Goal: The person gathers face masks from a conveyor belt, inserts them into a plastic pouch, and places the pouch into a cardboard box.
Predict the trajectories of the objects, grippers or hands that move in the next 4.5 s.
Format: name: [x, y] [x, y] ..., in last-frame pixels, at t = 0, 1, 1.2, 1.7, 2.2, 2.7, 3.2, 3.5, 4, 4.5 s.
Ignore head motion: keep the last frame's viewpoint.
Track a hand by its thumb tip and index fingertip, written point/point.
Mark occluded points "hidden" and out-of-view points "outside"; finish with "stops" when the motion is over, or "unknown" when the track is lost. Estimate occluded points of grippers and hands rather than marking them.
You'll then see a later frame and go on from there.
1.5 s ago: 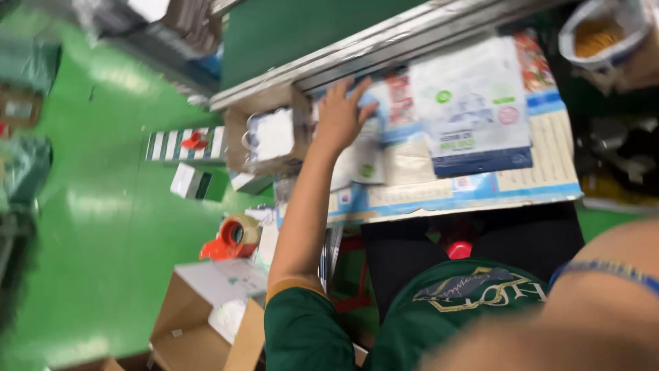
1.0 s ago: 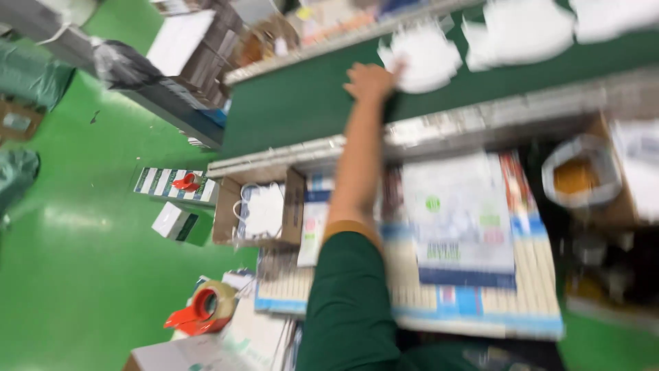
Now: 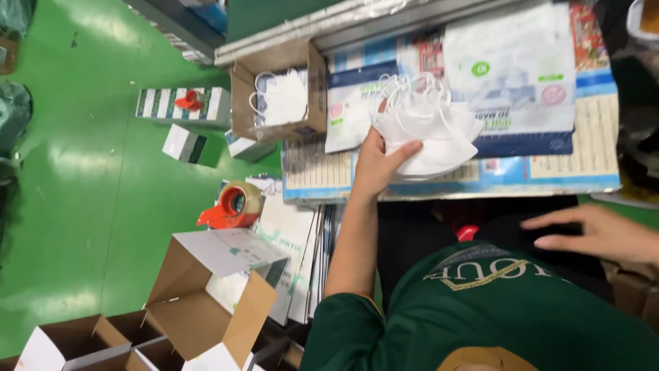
stack of white face masks: [430, 134] [435, 198] [447, 193] [460, 208] [519, 226] [524, 225] [470, 170] [454, 184] [447, 165] hidden
white and navy mask pouch: [515, 88] [515, 88] [515, 88] [515, 88] [495, 118] [482, 125] [495, 111] [539, 146] [503, 136] [512, 262]
left hand: [419, 144]/[395, 98] [418, 190]/[410, 168] [420, 203]/[402, 168] [441, 198]/[446, 160] [505, 222]/[494, 204] [509, 220]/[496, 193] [449, 166]/[456, 158] [450, 168]/[447, 161] [455, 171]/[460, 162] [491, 274]/[498, 269]
right hand: [534, 243]/[532, 216] [437, 197]/[422, 183] [447, 200]/[439, 187] [533, 160]/[527, 148] [525, 144]/[515, 127] [508, 145]/[495, 133] [489, 151]/[483, 137] [478, 155]/[477, 136] [462, 181]/[455, 147] [488, 268]/[471, 240]

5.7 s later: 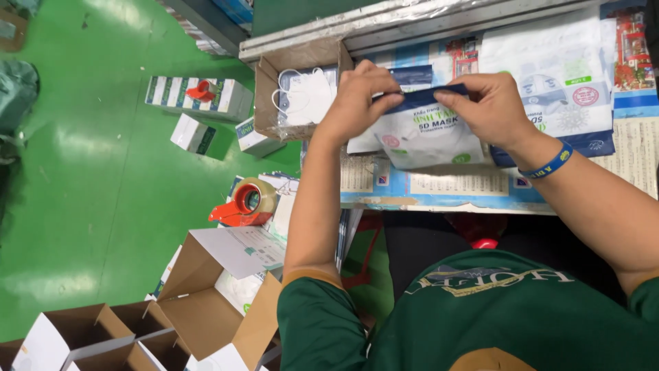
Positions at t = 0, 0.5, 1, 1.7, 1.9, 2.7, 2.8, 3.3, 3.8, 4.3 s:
stack of white face masks: hidden hidden outside [468, 172] [463, 209] [481, 303] [438, 226] [529, 236] [530, 242] [531, 242]
white and navy mask pouch: [430, 129] [392, 93] [388, 104] stops
white and navy mask pouch: [556, 103] [556, 103] [556, 103] [556, 103] [556, 103] [556, 103] [556, 103] [523, 119] [525, 124] [520, 126]
left hand: [401, 100]/[396, 92] [374, 54]/[375, 47] outside [460, 180]/[428, 117] [453, 210]/[418, 157] [424, 274]/[445, 258] [428, 214]/[426, 204] [514, 235]/[523, 219] stops
right hand: [440, 98]/[438, 99] [427, 65]/[429, 39] outside [483, 177]/[466, 156] [464, 189]/[442, 164] [528, 190]/[513, 173] [568, 154]/[555, 139] [554, 160]/[552, 150] [550, 155]/[555, 151] [534, 154]/[541, 148]

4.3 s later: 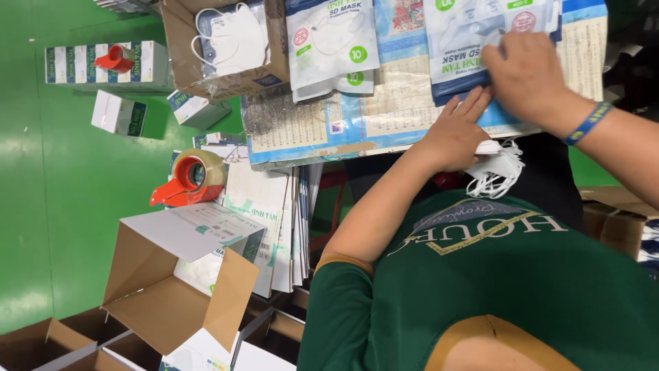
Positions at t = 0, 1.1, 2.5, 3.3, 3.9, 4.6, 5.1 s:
stack of white face masks: outside outside outside outside [509, 64] [414, 138] [390, 132]
white and navy mask pouch: [479, 35] [486, 98] outside outside [330, 15] [320, 13] [320, 13]
left hand: [478, 163]/[486, 145] [448, 109]/[468, 99] outside [384, 18]/outside [328, 67]/[313, 12] [393, 136]/[379, 104] [388, 126]/[378, 115]
right hand: [491, 73]/[498, 65] [451, 161]/[442, 142] outside [418, 40]/[404, 10] [510, 92]/[510, 53] [415, 128]/[413, 102] [492, 77]/[489, 68]

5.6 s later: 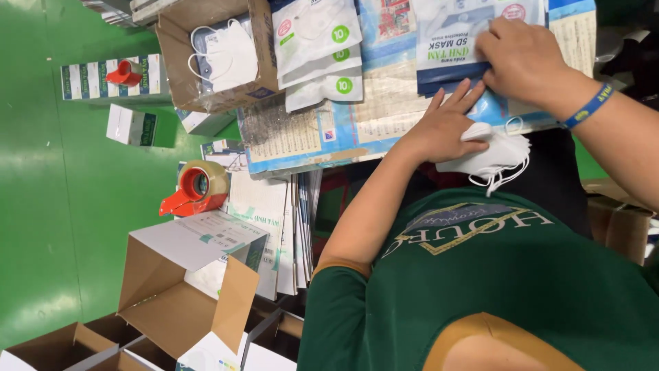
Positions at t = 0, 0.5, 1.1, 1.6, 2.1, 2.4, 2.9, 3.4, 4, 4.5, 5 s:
stack of white face masks: [492, 153] [462, 129] [427, 115] hidden hidden hidden hidden hidden hidden hidden hidden
stack of white face masks: hidden hidden hidden hidden hidden hidden hidden outside outside [396, 83] [376, 129]
white and navy mask pouch: [472, 31] [477, 49] [516, 68] [484, 139] [512, 181] [460, 175] [335, 20] [304, 30] stops
left hand: [484, 152]/[481, 136] [437, 122]/[454, 94] [436, 104]/[433, 87] [464, 137]/[484, 125] [476, 201]/[484, 179] [431, 159]/[429, 154] [333, 20]/outside outside outside [382, 113]/[309, 45] [377, 132]/[353, 111]
right hand: [490, 70]/[485, 52] [486, 83]/[467, 74] [441, 114]/[440, 74] [455, 192]/[435, 161] [503, 175]/[493, 168] [465, 145]/[454, 136] outside outside outside [413, 88]/[398, 73] [386, 134]/[376, 111]

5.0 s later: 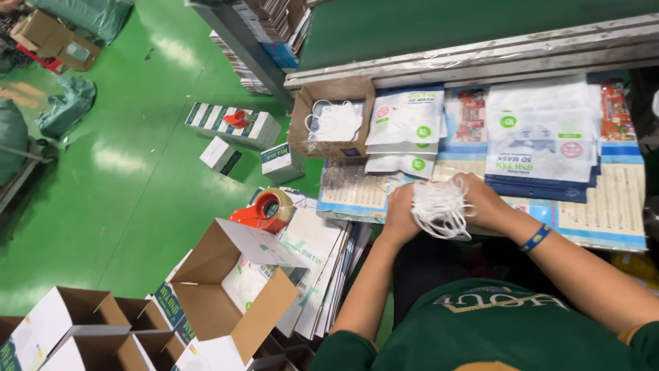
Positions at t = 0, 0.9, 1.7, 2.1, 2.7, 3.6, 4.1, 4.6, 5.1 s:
stack of white face masks: [440, 206] [459, 256] [516, 264] [517, 262] [472, 198] hidden hidden hidden hidden
white and navy mask pouch: [540, 149] [540, 149] [522, 161] [527, 165] [555, 171] [528, 283] [498, 242] [449, 126] [430, 139]
left hand: [440, 208]/[425, 185] [447, 229]/[450, 210] [502, 264]/[514, 252] [502, 259]/[505, 242] [480, 182]/[481, 173] [511, 293]/[515, 291] [477, 238]/[474, 234] [429, 94]/[405, 81] [441, 147]/[416, 121]
right hand: [446, 214]/[442, 193] [544, 199]/[532, 188] [531, 205]/[540, 204] [516, 186]/[501, 173] [491, 198]/[493, 167] [511, 289]/[486, 252] [499, 237]/[488, 232] [459, 106]/[473, 114] [440, 115]/[439, 119]

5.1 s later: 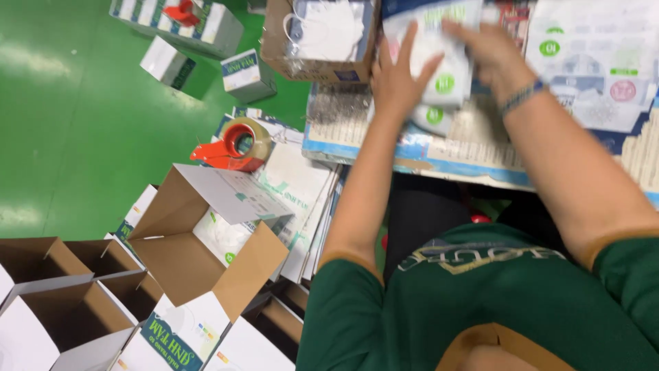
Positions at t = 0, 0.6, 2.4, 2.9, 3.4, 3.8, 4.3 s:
stack of white face masks: outside outside outside outside outside [579, 85] [483, 137]
left hand: [444, 64]/[417, 28] [417, 151]/[357, 73] [229, 165]/[195, 136] outside outside [480, 113]/[466, 60] [428, 139]/[425, 107]
right hand: [449, 20]/[446, 26] [451, 150]/[443, 107] [506, 143]/[498, 138] [601, 179]/[586, 168] [586, 156]/[575, 151] [514, 132]/[546, 61] [439, 142]/[443, 116]

